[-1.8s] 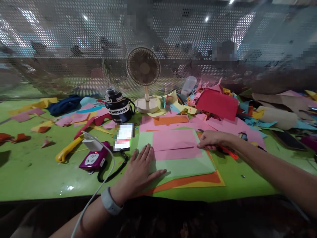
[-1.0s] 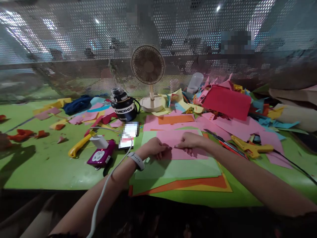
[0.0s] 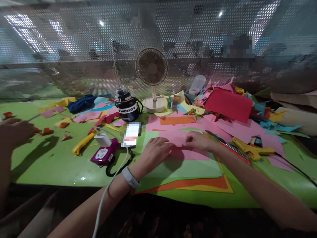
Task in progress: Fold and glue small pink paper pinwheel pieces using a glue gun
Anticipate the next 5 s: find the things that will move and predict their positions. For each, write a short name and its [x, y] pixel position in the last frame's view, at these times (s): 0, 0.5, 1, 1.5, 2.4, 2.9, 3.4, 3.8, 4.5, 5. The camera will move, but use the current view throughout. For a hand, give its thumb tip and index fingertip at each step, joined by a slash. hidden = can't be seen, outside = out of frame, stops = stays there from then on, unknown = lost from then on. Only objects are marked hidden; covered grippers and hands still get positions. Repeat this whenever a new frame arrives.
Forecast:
left hand: [170, 151]/[173, 147] [168, 149]/[168, 150] [169, 146]/[168, 148] [185, 171]/[180, 144] stops
right hand: [181, 146]/[187, 147] [180, 151]/[181, 147] [180, 148]/[181, 149] [180, 147]/[182, 149] [195, 146]/[197, 149] [179, 160]/[178, 146] [180, 160]/[178, 147] [181, 161]/[178, 147] [195, 150]/[195, 145] [179, 152]/[186, 153]

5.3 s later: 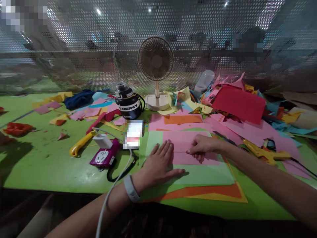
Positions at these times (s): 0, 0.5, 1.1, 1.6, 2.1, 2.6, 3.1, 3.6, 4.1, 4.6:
left hand: [183, 173]/[175, 145] [180, 146]/[174, 147] [186, 155]/[175, 156] [172, 155]/[158, 159] [164, 154]/[150, 159] [166, 150]/[153, 158] [181, 132]/[178, 140] [182, 135]/[179, 141] [183, 135]/[179, 142] [182, 138]/[189, 143]
right hand: [183, 155]/[193, 156] [184, 155]/[193, 156] [184, 156]/[193, 156] [185, 156]/[195, 157] [201, 158]/[210, 158] [198, 147]/[202, 149] [184, 141]/[189, 145] [187, 157]/[176, 155] [187, 152]/[180, 151] [187, 147]/[186, 145]

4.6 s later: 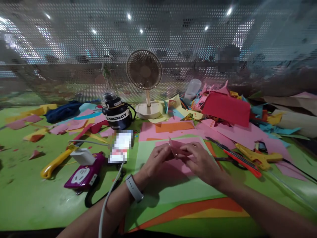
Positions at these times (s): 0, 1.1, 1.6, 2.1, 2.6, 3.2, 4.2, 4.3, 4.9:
folded pink paper piece: [174, 151] [174, 154] [174, 148] [174, 145] [175, 145] [178, 143] [177, 141] [176, 140] [175, 137]
left hand: [172, 146]/[180, 151] [179, 151]/[180, 151] [162, 140]/[183, 151] [173, 143]/[175, 148] [172, 142]/[171, 147] [176, 146]/[176, 146] [177, 148]/[178, 150] stops
right hand: [179, 156]/[178, 153] [185, 163]/[174, 163] [180, 154]/[176, 150] [185, 145]/[189, 131] [180, 150]/[180, 149] [182, 146]/[177, 147] [184, 140]/[185, 149] [186, 140]/[182, 141] [189, 139]/[189, 137]

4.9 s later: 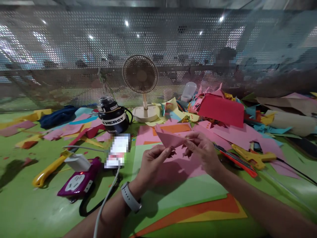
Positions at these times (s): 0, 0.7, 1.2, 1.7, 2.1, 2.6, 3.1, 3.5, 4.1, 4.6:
left hand: [172, 150]/[173, 154] [169, 147]/[169, 149] stops
right hand: [185, 141]/[186, 139] [178, 149]/[179, 151] [177, 149]/[180, 151] [181, 143]/[181, 149] stops

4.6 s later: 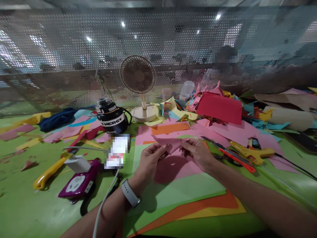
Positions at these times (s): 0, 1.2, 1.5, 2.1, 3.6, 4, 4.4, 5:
left hand: [169, 146]/[165, 148] [172, 147]/[166, 151] [171, 146]/[165, 153] [174, 151]/[176, 161] [172, 150]/[172, 152] [172, 150]/[170, 153] [173, 150]/[169, 153] [178, 154]/[178, 160]
right hand: [180, 141]/[180, 148] [170, 151]/[178, 158] [170, 151]/[176, 160] [173, 145]/[182, 158] [174, 151]/[178, 159] [174, 151]/[177, 157] [175, 149]/[181, 153] [175, 147]/[183, 154]

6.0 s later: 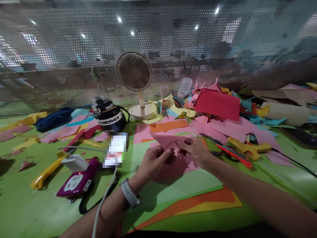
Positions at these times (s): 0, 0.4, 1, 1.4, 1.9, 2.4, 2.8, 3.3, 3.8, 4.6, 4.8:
folded pink paper piece: [170, 142] [167, 139] [169, 140] [168, 143] [171, 138] [168, 145] [173, 151] [173, 149] [171, 139] [159, 136] [159, 137]
red utility knife: [233, 153] [233, 153] [233, 153] [233, 153] [233, 153] [233, 153] [233, 153] [233, 153] [233, 153] [227, 149] [229, 147]
left hand: [175, 150]/[172, 156] [172, 146]/[169, 153] [172, 146]/[171, 153] [174, 150]/[172, 153] [169, 147]/[167, 151] [166, 144]/[165, 147] [171, 150]/[170, 149] [170, 148]/[167, 152] [169, 144]/[168, 149] [160, 139]/[160, 142] [160, 140]/[161, 144]
right hand: [174, 142]/[177, 151] [191, 121]/[188, 128] [177, 141]/[183, 149] [172, 150]/[181, 153] [177, 145]/[180, 150] [178, 150]/[174, 150] [174, 144]/[183, 151] [175, 142]/[188, 149] [174, 144]/[185, 152] [230, 157]/[227, 151] [231, 151]/[225, 143]

